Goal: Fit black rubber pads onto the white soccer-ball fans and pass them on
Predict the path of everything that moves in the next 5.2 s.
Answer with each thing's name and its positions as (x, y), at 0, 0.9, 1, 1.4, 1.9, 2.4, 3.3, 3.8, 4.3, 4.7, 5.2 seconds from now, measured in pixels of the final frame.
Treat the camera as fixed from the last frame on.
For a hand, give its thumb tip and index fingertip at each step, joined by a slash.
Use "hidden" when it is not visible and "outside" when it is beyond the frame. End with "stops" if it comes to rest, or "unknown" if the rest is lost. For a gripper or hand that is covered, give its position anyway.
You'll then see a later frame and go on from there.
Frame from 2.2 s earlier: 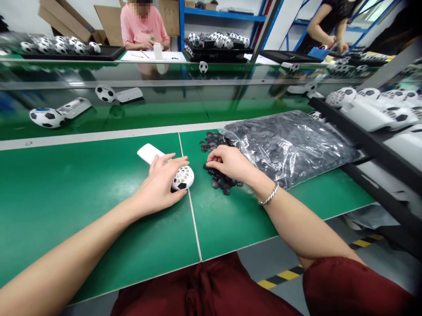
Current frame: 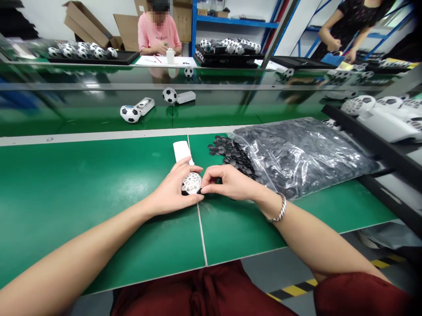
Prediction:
white soccer-ball fan: (189, 173) (192, 175) (191, 174) (192, 171) (192, 170) (193, 173) (194, 173) (198, 175) (186, 169) (145, 89) (170, 100)
black rubber pad: (200, 191) (200, 192) (197, 191) (193, 189) (181, 189) (176, 189) hidden hidden hidden hidden hidden
black rubber pad: hidden hidden hidden hidden (216, 169) (203, 174) (194, 186) (194, 187) (186, 179) hidden hidden
left hand: (201, 197)/(203, 173) (202, 200)/(205, 178) (198, 199)/(203, 179) (193, 196)/(198, 173) (191, 194)/(198, 174) (185, 193)/(195, 175) (195, 190)/(197, 172) (192, 189)/(196, 171) (186, 186)/(187, 165) (162, 119)/(153, 104) (163, 123)/(150, 109)
right hand: (202, 192)/(204, 190) (212, 165)/(219, 164) (218, 163)/(221, 163) (221, 174)/(220, 173) (221, 165)/(214, 168) (205, 175)/(203, 175) (194, 187)/(198, 186) (191, 185)/(200, 181) (200, 172)/(202, 167) (209, 168)/(208, 159) (207, 172)/(206, 163)

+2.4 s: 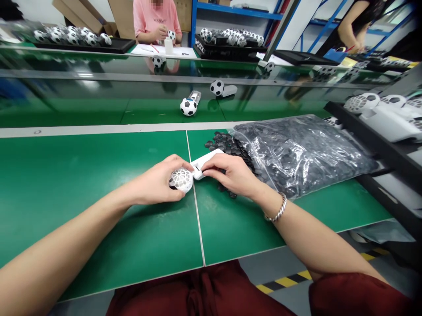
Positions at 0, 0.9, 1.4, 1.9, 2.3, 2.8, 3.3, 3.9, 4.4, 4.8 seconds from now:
white soccer-ball fan: (192, 172) (194, 171) (196, 172) (186, 168) (138, 74) (262, 92) stops
black rubber pad: (202, 172) (193, 185) (192, 185) (184, 177) hidden hidden hidden hidden hidden hidden
left hand: (183, 191)/(194, 173) (194, 189)/(196, 169) (191, 187)/(195, 169) (184, 184)/(186, 162) (159, 113)/(150, 96) (160, 118)/(146, 102) (155, 122)/(146, 107) stops
right hand: (204, 173)/(202, 173) (193, 186)/(197, 185) (190, 183)/(199, 179) (199, 169)/(201, 165) (208, 166)/(208, 156) (206, 169)/(205, 160) (212, 163)/(214, 156) (217, 154)/(213, 155) (212, 158)/(206, 160) (210, 162)/(209, 165)

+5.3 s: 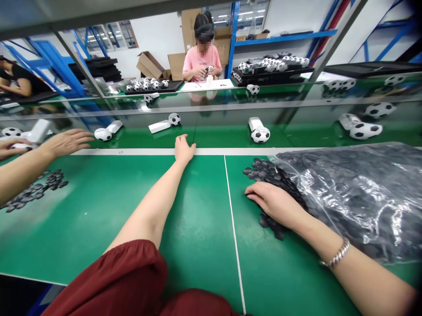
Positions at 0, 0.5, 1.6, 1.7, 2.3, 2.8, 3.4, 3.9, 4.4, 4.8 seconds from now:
left hand: (194, 144)/(188, 136) (191, 141)/(187, 139) (226, 167)/(227, 161) (226, 167)/(226, 163) (225, 169)/(226, 167) (234, 182)/(231, 180) (233, 183)/(229, 181) (226, 179)/(230, 178) stops

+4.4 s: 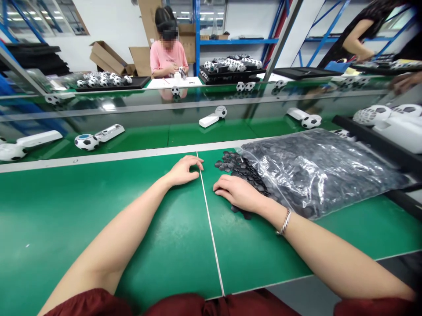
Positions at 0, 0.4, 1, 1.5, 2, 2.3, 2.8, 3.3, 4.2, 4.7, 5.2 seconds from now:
white soccer-ball fan: (24, 146) (24, 146) (24, 146) (24, 146) (64, 139) (78, 134) (145, 192) (180, 214) (200, 197) (203, 196) (205, 200)
black rubber pad: hidden hidden hidden hidden hidden hidden hidden (214, 189) (210, 196) stops
left hand: (196, 173)/(202, 171) (198, 174)/(203, 170) (207, 173)/(203, 162) (83, 148)/(63, 142) (79, 147)/(62, 135) (93, 143)/(85, 134) (137, 216)/(147, 192) (172, 216)/(180, 204) (213, 202)/(209, 177) (213, 198)/(209, 178) (207, 201)/(209, 177)
right hand: (216, 190)/(214, 191) (216, 190)/(214, 191) (216, 192)/(214, 193) (218, 193)/(216, 190) (218, 193)/(217, 190) (214, 189)/(213, 190) (216, 192)/(214, 193) (217, 190)/(214, 191) (211, 198)/(215, 194) (210, 198)/(213, 178) (214, 193)/(214, 175)

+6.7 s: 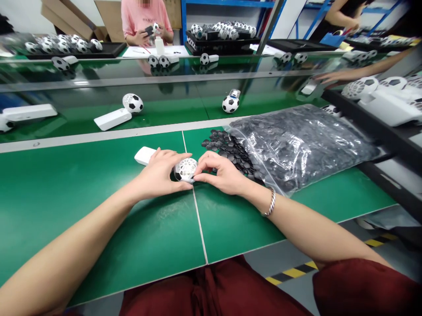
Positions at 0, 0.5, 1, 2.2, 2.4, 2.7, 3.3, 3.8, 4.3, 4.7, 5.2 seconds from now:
white soccer-ball fan: (175, 166) (175, 165) (180, 166) (183, 166) stops
black rubber pad: (194, 178) (191, 177) (193, 179) (176, 183) stops
black rubber pad: hidden hidden hidden (208, 160) (197, 176) (191, 181) stops
left hand: (192, 187)/(191, 157) (196, 182)/(192, 159) (195, 185)/(193, 159) (188, 187)/(197, 170) (189, 186)/(199, 170) (193, 187)/(199, 168) (193, 186)/(198, 167) stops
right hand: (194, 179)/(197, 177) (192, 178)/(199, 173) (213, 165)/(216, 165) (210, 160)/(208, 162) (200, 175)/(200, 175) (195, 182)/(196, 182) (193, 182)/(197, 180) (193, 180)/(198, 178) (192, 182)/(198, 177) (193, 183)/(194, 183) (191, 181)/(196, 172)

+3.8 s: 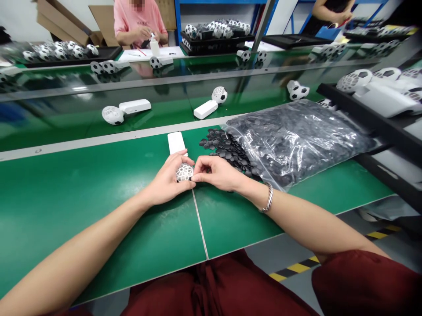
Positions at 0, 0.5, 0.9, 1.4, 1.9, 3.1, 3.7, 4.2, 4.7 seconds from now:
white soccer-ball fan: (182, 163) (181, 165) (179, 163) (180, 164) (183, 163) (186, 164) (186, 165) (159, 117) (155, 96)
black rubber pad: (191, 179) (190, 181) (190, 182) (189, 180) (189, 181) (172, 182) hidden hidden hidden
left hand: (194, 183)/(194, 167) (192, 184)/(194, 168) (191, 186)/(194, 166) (190, 183)/(193, 166) (195, 188)/(192, 166) (184, 185)/(189, 165) (187, 180)/(190, 167) (158, 136)/(155, 125) (227, 104)/(220, 85)
right hand: (192, 180)/(197, 178) (191, 181)/(196, 177) (191, 182)/(193, 182) (190, 181)/(194, 172) (216, 150)/(216, 151) (193, 176)/(191, 176) (187, 177)/(192, 176) (211, 162)/(212, 155) (213, 160)/(209, 158)

